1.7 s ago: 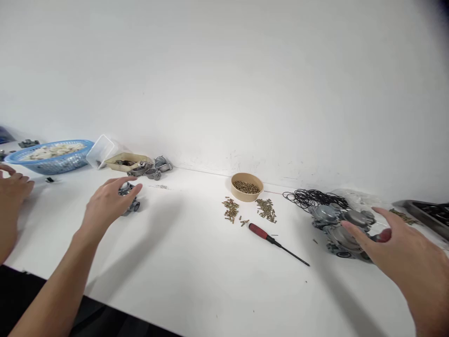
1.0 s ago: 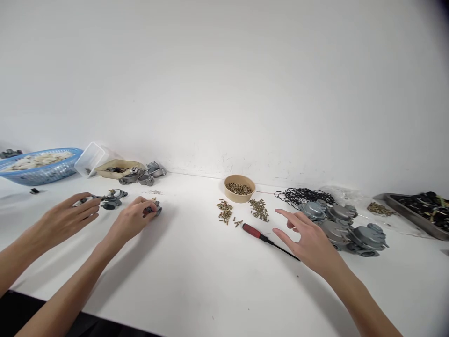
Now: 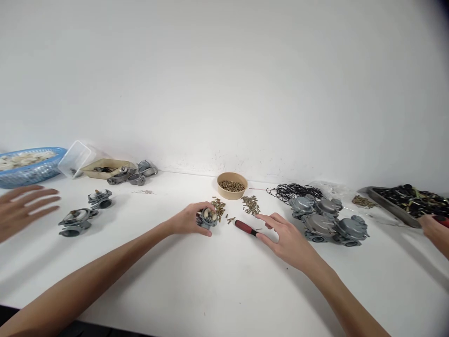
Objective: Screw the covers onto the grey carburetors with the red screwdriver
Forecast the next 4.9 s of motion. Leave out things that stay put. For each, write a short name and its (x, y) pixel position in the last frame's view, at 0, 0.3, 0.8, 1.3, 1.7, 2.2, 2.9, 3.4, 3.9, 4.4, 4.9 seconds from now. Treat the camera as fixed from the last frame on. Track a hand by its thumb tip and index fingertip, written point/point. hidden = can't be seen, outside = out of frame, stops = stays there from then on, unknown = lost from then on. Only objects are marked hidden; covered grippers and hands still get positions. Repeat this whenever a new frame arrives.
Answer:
grey carburetor body: (206, 218) (213, 226) (213, 227) stops
grey metal carburetor cover: (136, 178) (136, 178) (156, 186) (184, 197) (217, 211) (216, 205) (213, 216) (214, 212) (246, 181) (286, 169) (223, 217)
left hand: (212, 235)/(215, 215) (219, 244)/(219, 220) (166, 179)/(162, 172) unknown
right hand: (260, 231)/(255, 217) (257, 234)/(251, 221) (257, 233)/(252, 221) (252, 230)/(247, 221) (231, 215)/(226, 201) (221, 218)/(216, 197) (226, 223)/(209, 212) (224, 220)/(211, 205) (246, 193)/(244, 173) (276, 182)/(278, 158) (234, 218)/(213, 210)

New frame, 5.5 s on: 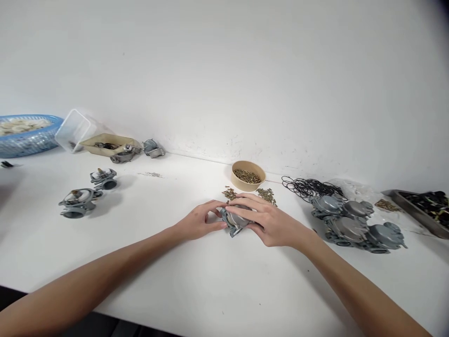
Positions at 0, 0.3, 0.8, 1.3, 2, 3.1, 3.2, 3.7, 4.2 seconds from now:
grey carburetor body: (232, 224) (234, 230) (235, 233) (235, 234) stops
grey metal carburetor cover: (238, 217) (239, 223) stops
small brass screw: hidden hidden hidden hidden hidden (226, 186) (224, 197) (223, 202) (227, 224)
small brass screw: hidden hidden hidden hidden hidden hidden hidden (247, 194) (260, 220)
left hand: (227, 225)/(231, 209) (229, 232)/(232, 217) (229, 233)/(230, 222) (227, 235)/(230, 216) (229, 198)/(233, 196) (226, 181)/(225, 182) (227, 190)/(224, 190) (226, 201)/(223, 199) (228, 222)/(231, 219)
right hand: (251, 220)/(226, 211) (251, 225)/(223, 214) (253, 226)/(225, 217) (251, 231)/(226, 223) (245, 207)/(232, 198) (243, 202)/(236, 204) (242, 202)/(236, 205) (251, 196)/(245, 196) (265, 220)/(262, 221)

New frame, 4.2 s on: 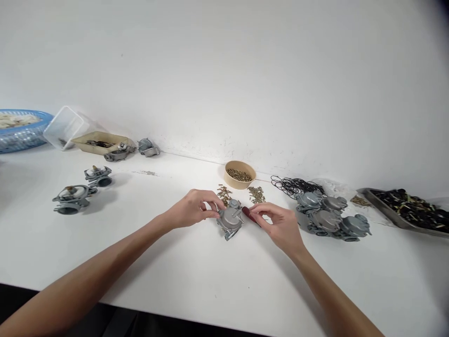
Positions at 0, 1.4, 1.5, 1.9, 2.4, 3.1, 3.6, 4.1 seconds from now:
red-handled screwdriver: (252, 217) (252, 217) (252, 217) (252, 217) (269, 206) (260, 189) (259, 189) (263, 197)
small brass screw: (249, 212) (241, 218) (241, 218) hidden hidden hidden hidden hidden
left hand: (221, 213)/(223, 212) (217, 213)/(220, 215) (218, 213)/(221, 215) (220, 217)/(221, 216) (235, 233)/(243, 211) (232, 234)/(242, 212) stops
right hand: (253, 211)/(251, 213) (246, 220)/(243, 224) (246, 221)/(243, 224) (250, 213)/(247, 211) (261, 200)/(257, 187) (260, 181)/(261, 162) (258, 184)/(258, 164) (258, 200)/(254, 179)

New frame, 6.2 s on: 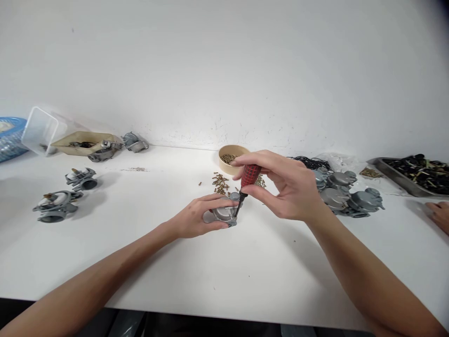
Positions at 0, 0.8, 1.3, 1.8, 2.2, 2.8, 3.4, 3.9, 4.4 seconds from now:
red-handled screwdriver: (246, 185) (264, 170) (235, 192) (232, 192) (238, 189) (232, 189) (229, 197) (230, 195) (238, 197)
left hand: (227, 226)/(237, 204) (222, 218)/(231, 201) (219, 223)/(229, 206) (217, 225)/(228, 205) (218, 226)/(229, 215) (217, 224)/(226, 216) (218, 228)/(227, 216) stops
right hand: (246, 188)/(235, 163) (261, 171)/(274, 133) (235, 194)/(238, 164) (232, 191)/(226, 169) (236, 190)/(235, 160) (238, 194)/(229, 163) (242, 200)/(223, 183) (235, 200)/(220, 170) (231, 209)/(224, 177)

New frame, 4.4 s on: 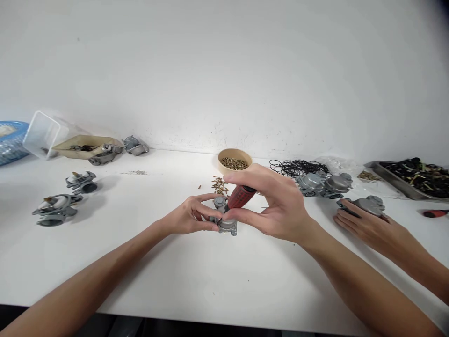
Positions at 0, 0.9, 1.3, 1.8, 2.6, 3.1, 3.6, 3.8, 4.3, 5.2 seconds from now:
right hand: (229, 212)/(223, 182) (234, 200)/(224, 170) (234, 205)/(222, 172) (234, 204)/(223, 171) (235, 203)/(222, 173) (232, 203)/(221, 187) (231, 211)/(226, 183) (237, 204)/(227, 172) (237, 201)/(230, 179) (239, 201)/(227, 176)

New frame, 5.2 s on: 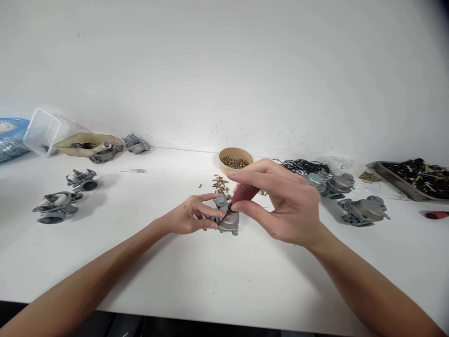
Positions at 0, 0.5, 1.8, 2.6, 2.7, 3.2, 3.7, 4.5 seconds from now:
left hand: (218, 227)/(228, 220) (218, 229)/(227, 222) (221, 233)/(231, 217) (220, 237)/(231, 217) (222, 236)/(231, 217) stops
right hand: (240, 201)/(229, 176) (240, 203)/(223, 180) (238, 206)/(221, 174) (235, 206)/(220, 188) (232, 206)/(221, 192) (233, 213)/(221, 181) (233, 212)/(220, 193) (230, 205)/(227, 181)

